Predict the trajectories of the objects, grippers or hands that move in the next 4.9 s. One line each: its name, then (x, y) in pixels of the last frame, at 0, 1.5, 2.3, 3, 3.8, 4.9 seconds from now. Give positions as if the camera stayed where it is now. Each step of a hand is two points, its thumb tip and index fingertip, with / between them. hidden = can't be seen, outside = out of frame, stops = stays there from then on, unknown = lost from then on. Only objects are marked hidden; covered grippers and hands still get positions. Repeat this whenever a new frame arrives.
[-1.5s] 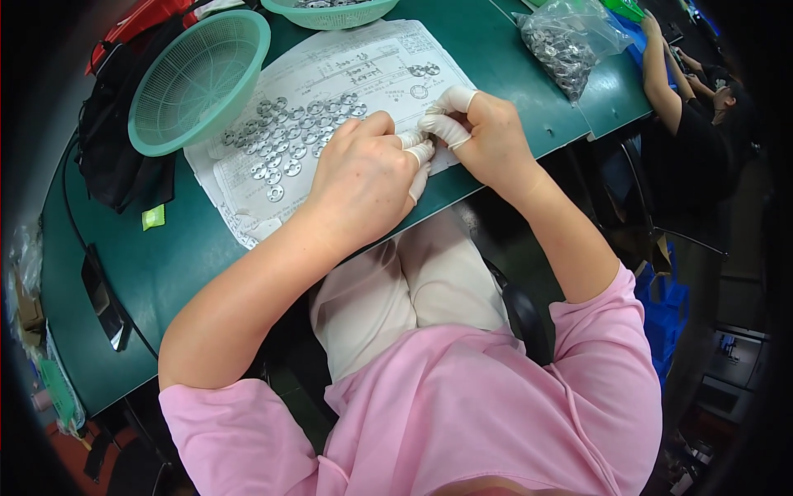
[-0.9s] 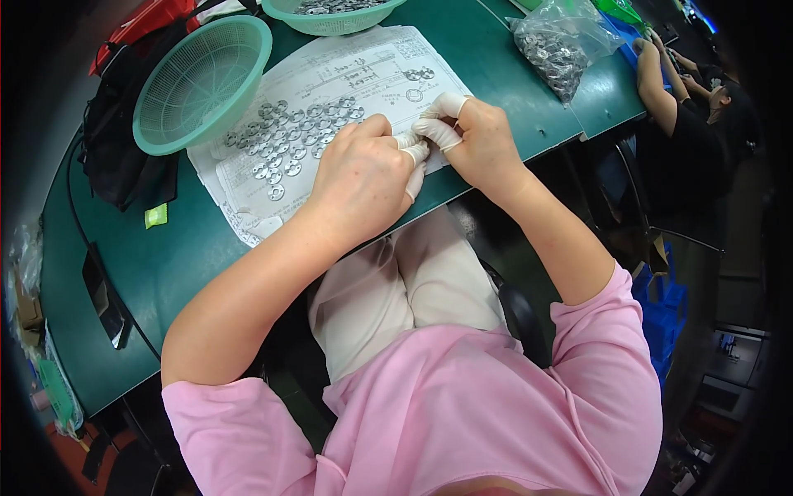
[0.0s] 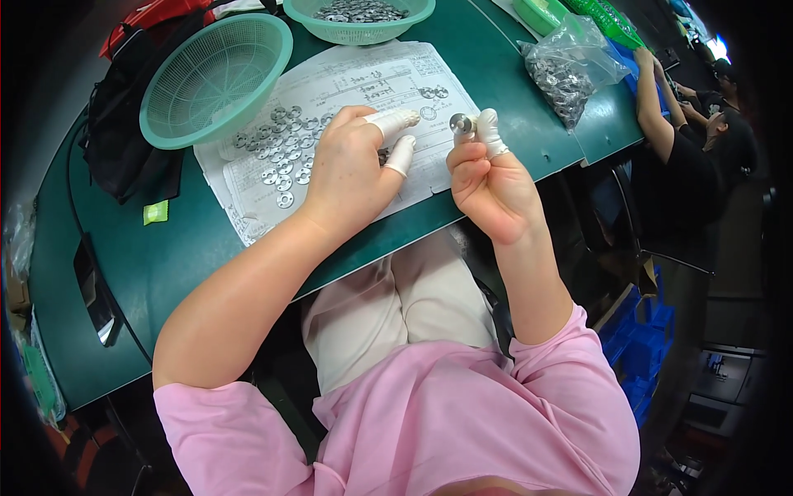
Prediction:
small silver metal disc: (460, 124) hidden hidden (457, 138) (470, 142) (463, 153)
thin metal pin tool: (471, 125) hidden hidden (473, 138) (482, 141) (481, 147)
left hand: (405, 144)/(412, 121) (422, 174)/(429, 158) (416, 180)/(420, 168) (413, 149)/(423, 125) (408, 152)/(417, 130) (410, 152)/(418, 133)
right hand: (493, 115)/(464, 120) (442, 139)/(453, 133) (435, 139)/(449, 136) (480, 118)/(475, 127) (510, 130)/(485, 137) (507, 115)/(488, 124)

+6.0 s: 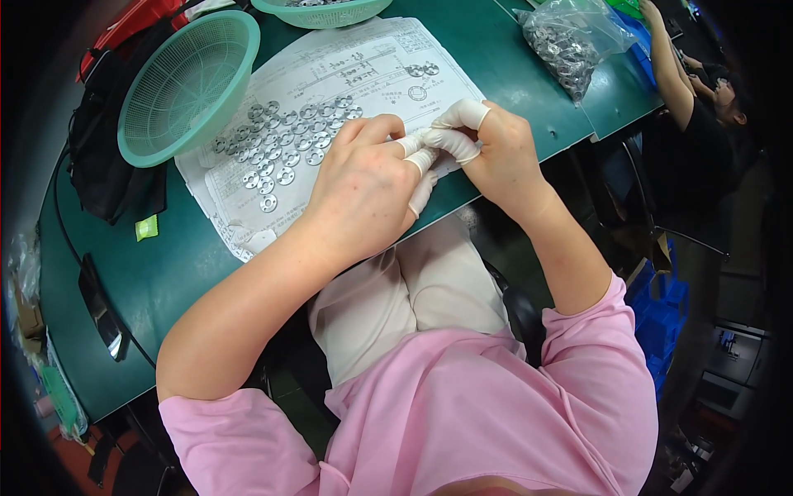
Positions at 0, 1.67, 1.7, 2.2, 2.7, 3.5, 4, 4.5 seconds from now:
left hand: (424, 175)/(417, 161) (400, 142)/(410, 114) (401, 143)/(410, 115) (402, 144)/(411, 117) (403, 144)/(413, 120) (416, 161)/(423, 144) (421, 169)/(416, 159) (417, 170)/(412, 163)
right hand: (431, 133)/(442, 124) (480, 95)/(470, 107) (487, 94)/(473, 106) (506, 103)/(479, 108) (503, 105)/(476, 114) (436, 137)/(444, 126) (436, 132)/(453, 127) unknown

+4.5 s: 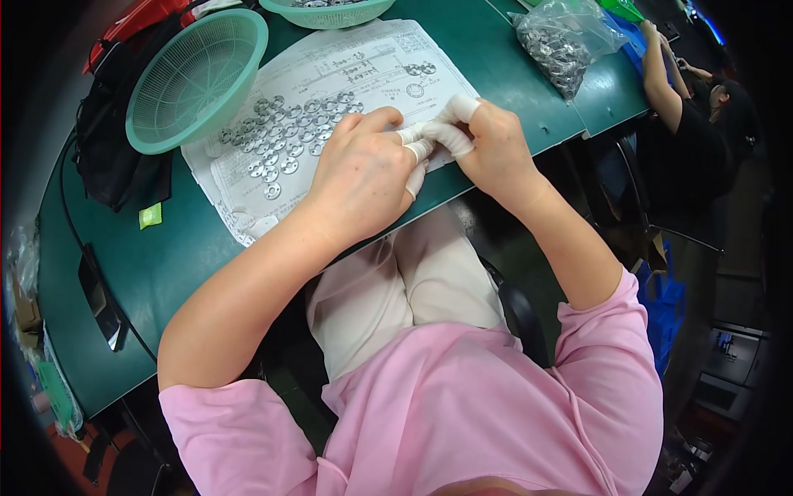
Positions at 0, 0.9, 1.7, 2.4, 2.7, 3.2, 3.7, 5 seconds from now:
small silver metal disc: hidden (454, 120) (461, 116) (437, 133) hidden hidden hidden hidden
left hand: (414, 161)/(409, 155) (408, 138)/(419, 108) (398, 135)/(408, 107) (402, 139)/(412, 117) (417, 161)/(433, 140) (411, 166)/(425, 139) (415, 176)/(423, 137) (417, 178)/(414, 141)

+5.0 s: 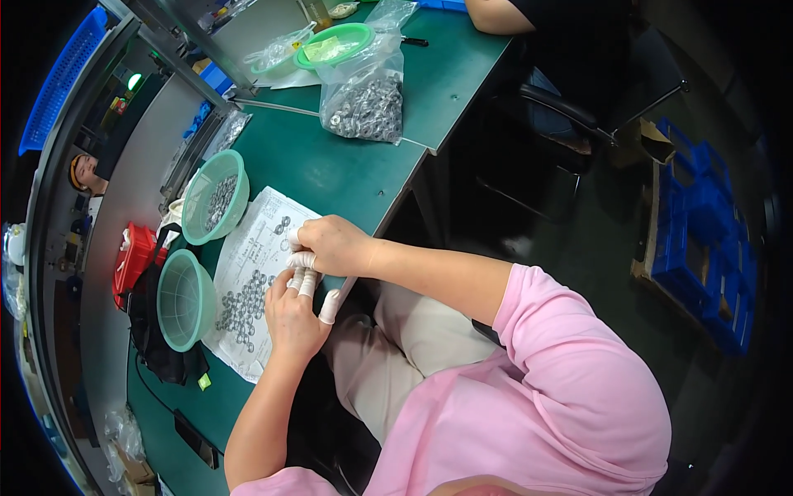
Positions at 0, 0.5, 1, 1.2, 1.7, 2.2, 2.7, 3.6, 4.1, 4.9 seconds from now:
left hand: (328, 294)/(312, 272) (340, 294)/(310, 269) (346, 287)/(312, 263) (347, 285)/(315, 264) (351, 278)/(321, 261) (346, 288)/(331, 275) (301, 265)/(297, 254) (222, 224)/(216, 212) (266, 287)/(255, 272) (299, 279)/(296, 265)
right hand: (297, 262)/(299, 252) (296, 262)/(298, 252) (300, 256)/(299, 246) (300, 252)/(303, 243) (303, 237)/(311, 231) (298, 213)/(311, 215) (290, 226)/(304, 224) (290, 227)/(303, 222) (295, 219)/(304, 217) (308, 219)/(314, 218)

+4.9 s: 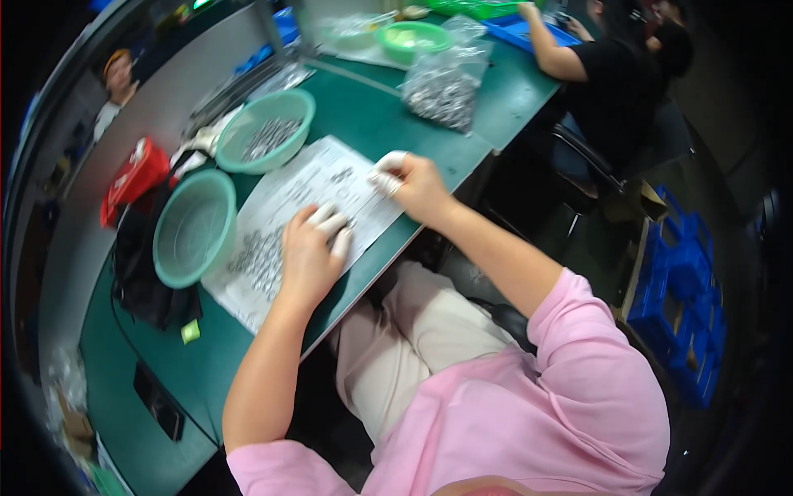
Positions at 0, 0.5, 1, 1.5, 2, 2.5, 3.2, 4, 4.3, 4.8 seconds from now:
right hand: (370, 178)/(374, 179) (350, 202)/(356, 200) (351, 203)/(360, 201) (346, 208)/(350, 199) (342, 210)/(348, 202) (346, 208)/(351, 199) (347, 210)/(353, 200) (341, 198)/(350, 199) (342, 204)/(350, 201) (339, 205)/(346, 201)

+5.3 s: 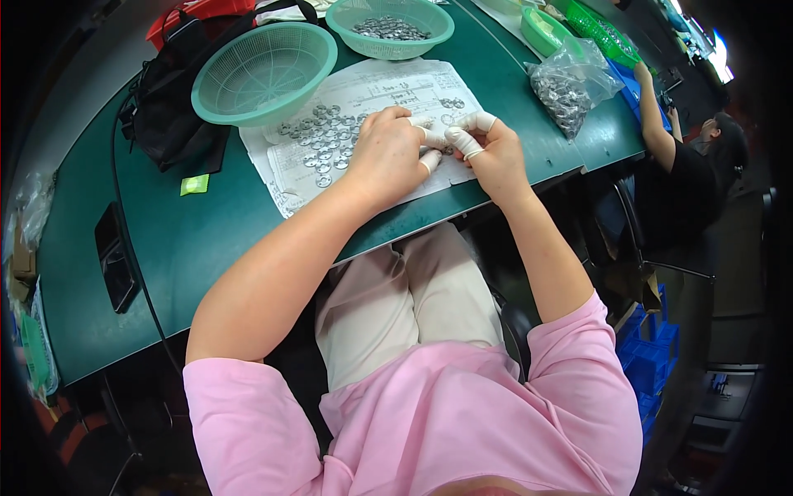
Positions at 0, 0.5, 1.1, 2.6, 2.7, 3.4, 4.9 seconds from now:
small silver metal disc: (447, 149) (445, 149) (443, 149) hidden hidden hidden (482, 126)
left hand: (434, 158)/(439, 148) (433, 156)/(438, 144) (431, 154)/(436, 140) (432, 148)/(436, 136) (432, 148)/(437, 136) (432, 153)/(437, 140) (426, 131)/(432, 118)
right hand: (447, 133)/(452, 137) (436, 137)/(444, 134) (450, 122)/(453, 127) (443, 134)/(452, 126) (443, 134)/(452, 126) (447, 140)/(452, 134) (506, 109)/(490, 115)

